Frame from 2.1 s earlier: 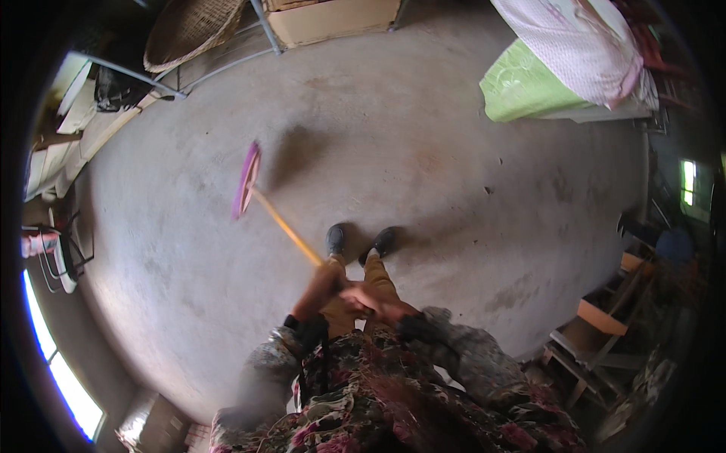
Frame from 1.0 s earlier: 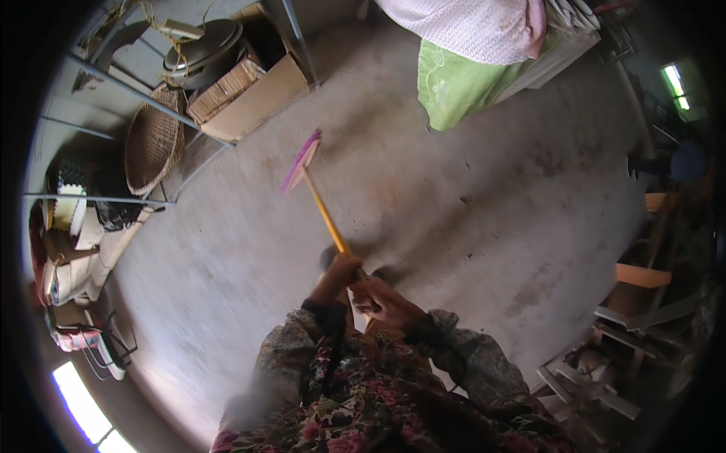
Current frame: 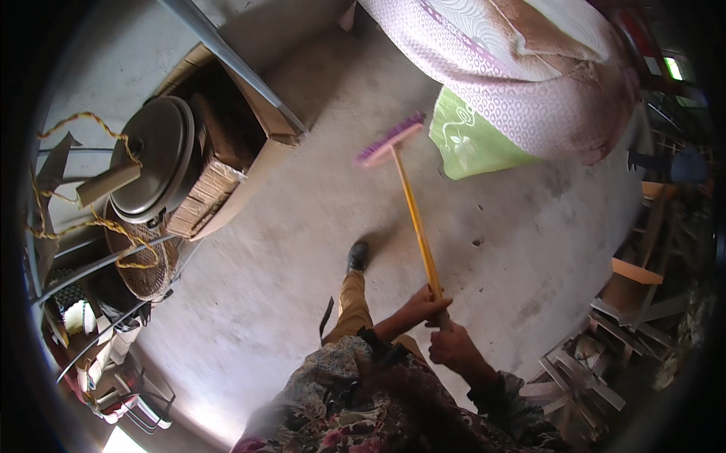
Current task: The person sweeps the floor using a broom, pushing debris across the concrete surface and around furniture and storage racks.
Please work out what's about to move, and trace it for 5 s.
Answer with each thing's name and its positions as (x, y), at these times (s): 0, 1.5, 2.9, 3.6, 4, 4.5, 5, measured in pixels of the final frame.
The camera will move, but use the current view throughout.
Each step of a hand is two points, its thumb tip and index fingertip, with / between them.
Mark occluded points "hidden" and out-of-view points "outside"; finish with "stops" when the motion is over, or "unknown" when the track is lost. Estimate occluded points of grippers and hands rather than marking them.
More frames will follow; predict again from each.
broom with yellow handle and pink-purple head: (411, 204) (451, 280) (469, 331) (547, 310) (464, 337) (533, 332) (510, 330)
left hand: (447, 300)/(442, 289) (349, 330)/(349, 324) (370, 357)/(368, 349) (379, 361)/(377, 352) (374, 357)/(373, 349) (381, 349)/(380, 342) (390, 342)/(386, 335)
right hand: (436, 324)/(428, 320) (442, 356)/(439, 351) (460, 367)/(462, 374) (523, 350)/(526, 341) (462, 389)/(457, 370) (524, 362)/(524, 362) (491, 386)/(488, 370)

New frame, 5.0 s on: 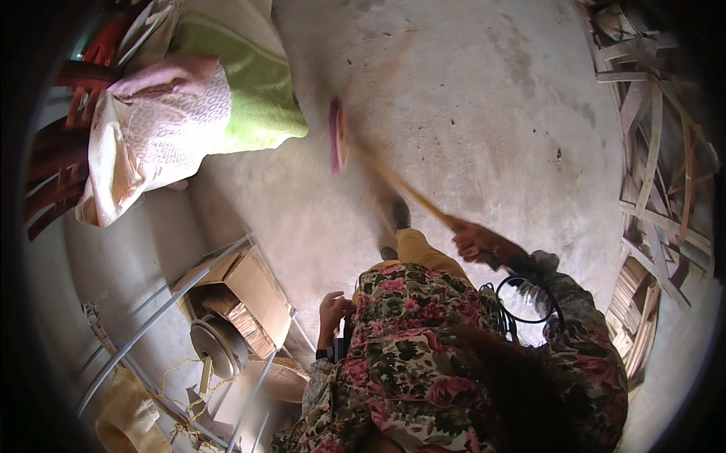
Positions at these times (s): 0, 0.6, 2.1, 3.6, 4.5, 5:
broom with yellow handle and pink-purple head: (395, 180) (430, 110) outside (320, 24) (392, 46) (444, 167)
left hand: (342, 297)/(342, 292) (332, 285)/(332, 280) (272, 190)/(277, 191) (280, 174)/(285, 174) (311, 110)/(315, 114) (390, 222)/(385, 226)
right hand: (457, 239)/(444, 223) (463, 141)/(467, 141) (294, 23)/(295, 26) (382, 40)/(374, 30) (433, 138)/(438, 142) (383, 257)/(388, 261)

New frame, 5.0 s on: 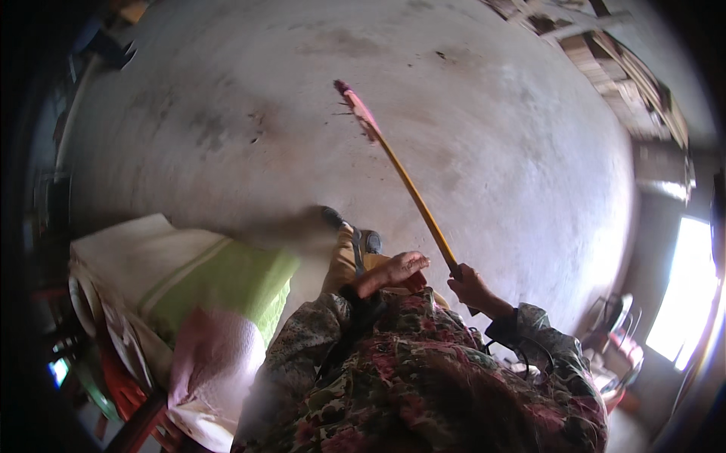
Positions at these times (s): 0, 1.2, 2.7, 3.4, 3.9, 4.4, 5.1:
broom with yellow handle and pink-purple head: (408, 185) (323, 180) (259, 158) (427, 149) (331, 73) (451, 120) (328, 58)
left hand: (428, 261)/(427, 264) (249, 211)/(248, 219) (250, 242)/(251, 221) (382, 161)/(374, 162) (334, 131)/(329, 132) (425, 126)/(417, 128) (343, 122)/(336, 117)
right hand: (450, 280)/(455, 277) (270, 194)/(270, 197) (240, 176)/(244, 180) (378, 160)/(376, 165) (302, 110)/(300, 112) (406, 150)/(403, 153) (307, 96)/(306, 98)

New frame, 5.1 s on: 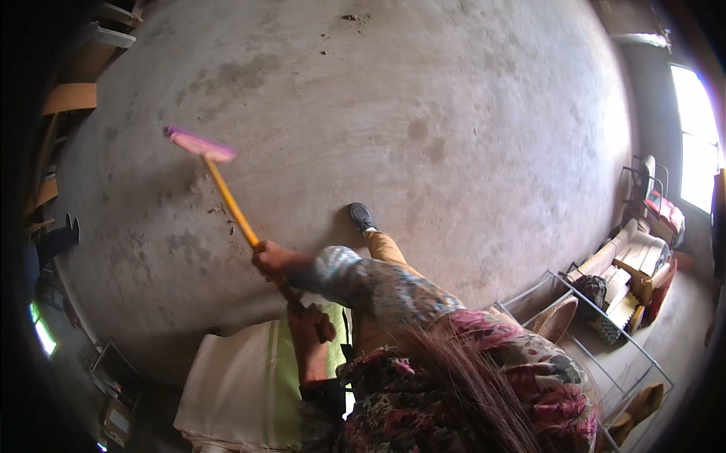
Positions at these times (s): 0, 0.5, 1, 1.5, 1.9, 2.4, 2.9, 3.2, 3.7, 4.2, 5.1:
broom with yellow handle and pink-purple head: (235, 208) (350, 215) (255, 263) (405, 257) (269, 281) (488, 174) (349, 132) (370, 71) (479, 62) (275, 51) outside
left hand: (316, 308)/(302, 294) (329, 312)/(331, 313) (315, 376)/(307, 360) (316, 360)/(321, 354) (285, 364)/(288, 360) (323, 325)/(327, 321) (378, 288)/(378, 290) (373, 263)/(372, 261) (340, 182)/(347, 183) (269, 143)/(275, 147) (345, 33)/(346, 44)
right hand: (254, 260)/(255, 261) (323, 260)/(327, 261) (269, 314)/(272, 317) (377, 287)/(374, 276) (277, 321)/(285, 318) (472, 190)/(468, 196) (314, 176)/(320, 176) (385, 121)/(388, 125) (452, 70)/(453, 74) (264, 81)/(264, 83) outside

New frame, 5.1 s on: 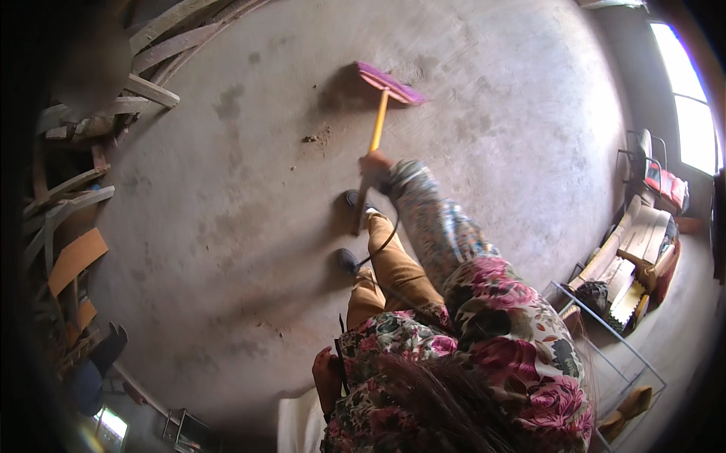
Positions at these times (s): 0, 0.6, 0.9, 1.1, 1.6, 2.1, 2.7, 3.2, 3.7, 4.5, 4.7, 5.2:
broom with yellow handle and pink-purple head: (377, 136) (247, 238) (335, 108) (342, 97) (241, 222) (407, 141) (256, 281) (385, 226) (267, 324) (292, 97) (252, 148) (163, 192)
left hand: (331, 357)/(334, 352) (333, 341)/(330, 334) (331, 332)/(338, 327) (335, 337)/(341, 331) (327, 338)/(333, 332) (337, 336)/(342, 329) (340, 371)/(340, 364) (338, 379)/(337, 372) (334, 386)/(335, 380) (293, 326)/(296, 318) (278, 314)/(283, 307) (244, 301)/(252, 294)
right hand: (355, 164)/(356, 167) (278, 269)/(284, 269) (342, 145)/(346, 152) (327, 130)/(332, 126) (254, 242)/(255, 247) (396, 173)/(400, 175) (267, 298)/(271, 304) (383, 248)/(386, 252) (271, 341)/(278, 341) (282, 141)/(287, 141) (246, 188)/(247, 194) (185, 196)/(191, 197)

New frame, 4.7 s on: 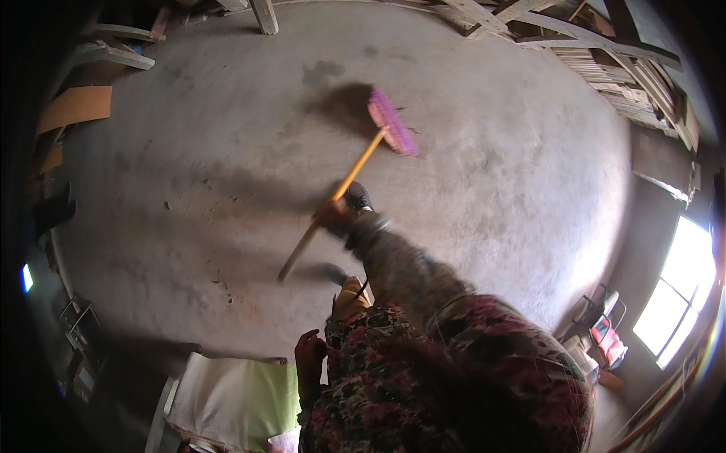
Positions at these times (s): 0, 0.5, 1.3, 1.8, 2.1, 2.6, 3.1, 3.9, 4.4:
broom with yellow handle and pink-purple head: (354, 172) (253, 162) (194, 146) (169, 71) (194, 54) (126, 97) (174, 76) (100, 68) (116, 98)
left hand: (316, 338)/(317, 331) (293, 318)/(298, 312) (217, 274)/(223, 267) (204, 256)/(211, 251) (202, 238)/(208, 233) (180, 190)/(188, 186) (186, 199)/(190, 193) (153, 179)/(158, 176) (120, 132)/(127, 127)
right hand: (327, 203)/(324, 208) (281, 189)/(289, 196) (196, 172)/(194, 176) (184, 87)/(192, 87) (202, 77)/(205, 72) (135, 95)/(141, 85) (181, 101)/(184, 101) (104, 70)/(107, 68) (123, 107)/(123, 106)

